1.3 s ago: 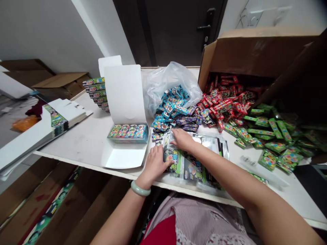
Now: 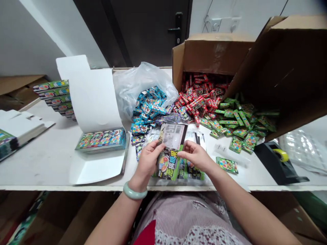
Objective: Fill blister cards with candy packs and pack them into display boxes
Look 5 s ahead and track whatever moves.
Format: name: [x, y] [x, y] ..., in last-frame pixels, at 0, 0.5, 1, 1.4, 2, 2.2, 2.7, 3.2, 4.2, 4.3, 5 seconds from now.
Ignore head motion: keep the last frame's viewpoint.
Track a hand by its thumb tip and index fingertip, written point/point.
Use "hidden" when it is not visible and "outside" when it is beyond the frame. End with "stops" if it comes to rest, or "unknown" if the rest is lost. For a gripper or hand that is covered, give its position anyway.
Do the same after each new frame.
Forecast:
black and green blister card pouch: [171, 151] [182, 147] [175, 149] [174, 161] [175, 160] [182, 167] [185, 179] [186, 177] [189, 189] stops
left hand: [166, 145]/[167, 141] [176, 161]/[171, 150] [169, 156]/[172, 153] [167, 150]/[168, 144] [164, 147]/[163, 144] [170, 154]/[168, 147] [175, 161]/[168, 145] [177, 163]/[175, 146] [179, 160]/[178, 159] [181, 158]/[179, 157] [179, 165]/[180, 163]
right hand: [176, 156]/[178, 151] [182, 145]/[184, 140] [182, 157]/[187, 158] [180, 166]/[190, 168] [182, 183]/[187, 181] [190, 165]/[190, 151] [190, 166]/[186, 160] [195, 161]/[196, 143] [193, 161]/[195, 159] [190, 159]/[191, 156] [196, 163]/[193, 162]

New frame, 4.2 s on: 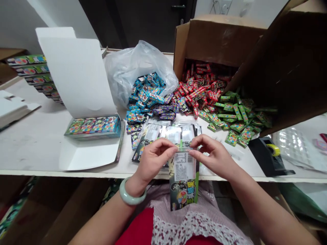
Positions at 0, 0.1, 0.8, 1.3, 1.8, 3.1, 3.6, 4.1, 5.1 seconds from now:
black and green blister card pouch: [184, 178] [184, 178] [184, 178] [186, 177] [185, 172] [182, 176] [184, 174] [171, 149] [175, 157]
green candy pack: [231, 138] [231, 138] [231, 138] [231, 138] [231, 138] [231, 138] [231, 138] [231, 136] [199, 148]
left hand: [176, 150]/[175, 149] [178, 148]/[175, 147] [175, 155]/[176, 153] [177, 151]/[178, 151] [176, 145]/[174, 145] [182, 150]/[178, 150] [179, 148]/[178, 143] [159, 141]/[154, 134] [188, 149]/[189, 143]
right hand: [189, 151]/[192, 149] [187, 150]/[188, 147] [193, 154]/[190, 152] [194, 152]/[191, 151] [224, 136]/[224, 136] [180, 144]/[185, 147] [179, 145]/[180, 146] [230, 143]/[230, 134] [205, 139]/[188, 152]

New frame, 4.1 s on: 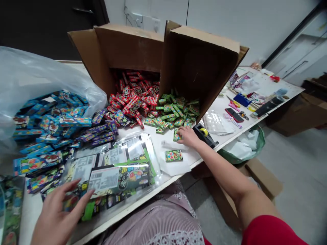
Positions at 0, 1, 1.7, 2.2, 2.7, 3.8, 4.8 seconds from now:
black and green blister card pouch: [119, 180] [112, 197] [125, 179] [112, 182] [107, 189] [107, 187] [104, 189]
green candy pack: [177, 135] [140, 169] [152, 144] [142, 164] [141, 170] hidden hidden
left hand: [92, 183]/[84, 175] [126, 177]/[129, 168] [135, 193]/[129, 162] [124, 194]/[115, 160] [121, 205]/[113, 167] [116, 195]/[107, 168] [121, 195]/[111, 168]
right hand: [180, 141]/[177, 133] [145, 155]/[133, 178] [151, 158]/[152, 138] [151, 175]/[139, 157] [153, 176]/[134, 164] [130, 161]/[125, 153] [127, 165]/[124, 152]

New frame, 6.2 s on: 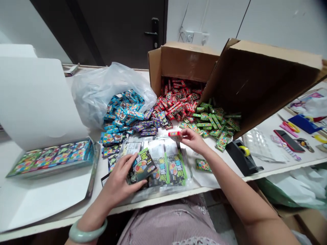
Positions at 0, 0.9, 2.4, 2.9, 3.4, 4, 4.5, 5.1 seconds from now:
black and green blister card pouch: [134, 170] [140, 171] [142, 176] [141, 173] [131, 173] [134, 173] [136, 174] [140, 176]
red candy pack: [175, 135] [167, 161] hidden hidden hidden hidden hidden hidden
purple candy pack: hidden hidden hidden [156, 123] [169, 136] [167, 156] [164, 165] hidden
left hand: [144, 177]/[140, 153] [149, 183]/[145, 158] [151, 187]/[148, 163] [148, 184]/[145, 158] [140, 183]/[136, 159] [143, 185]/[139, 161] [146, 187]/[143, 161] [150, 192]/[145, 162]
right hand: [178, 140]/[177, 136] [172, 172]/[161, 154] [157, 163]/[156, 153] [155, 124]/[156, 119] [172, 135]/[170, 130] [168, 162]/[168, 146] [171, 174]/[159, 157] [158, 167]/[154, 159]

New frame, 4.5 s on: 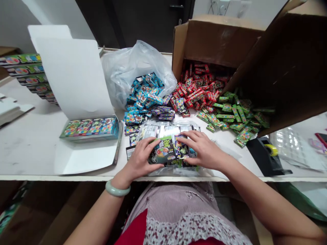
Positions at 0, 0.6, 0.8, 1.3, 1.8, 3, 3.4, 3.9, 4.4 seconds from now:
black and green blister card pouch: [155, 151] [158, 154] [151, 158] [136, 166] [148, 156] [167, 153] [172, 151] [182, 176] [181, 177]
blue candy pack: [133, 118] [133, 118] [133, 118] [131, 120] [187, 132] [190, 148] [187, 140] [179, 147] [179, 149]
left hand: [162, 164]/[161, 140] [166, 168]/[163, 142] [160, 172]/[157, 145] [144, 187]/[140, 154] [154, 168]/[152, 145] [172, 166]/[172, 142] [177, 160]/[171, 137] [175, 167]/[170, 147] [173, 169]/[172, 148]
right hand: [187, 157]/[177, 139] [175, 148]/[171, 141] [170, 133]/[169, 127] [134, 122]/[137, 118] [187, 136]/[183, 130] [189, 162]/[180, 141] [185, 149]/[184, 136] [186, 156]/[182, 152] [185, 157]/[181, 150]

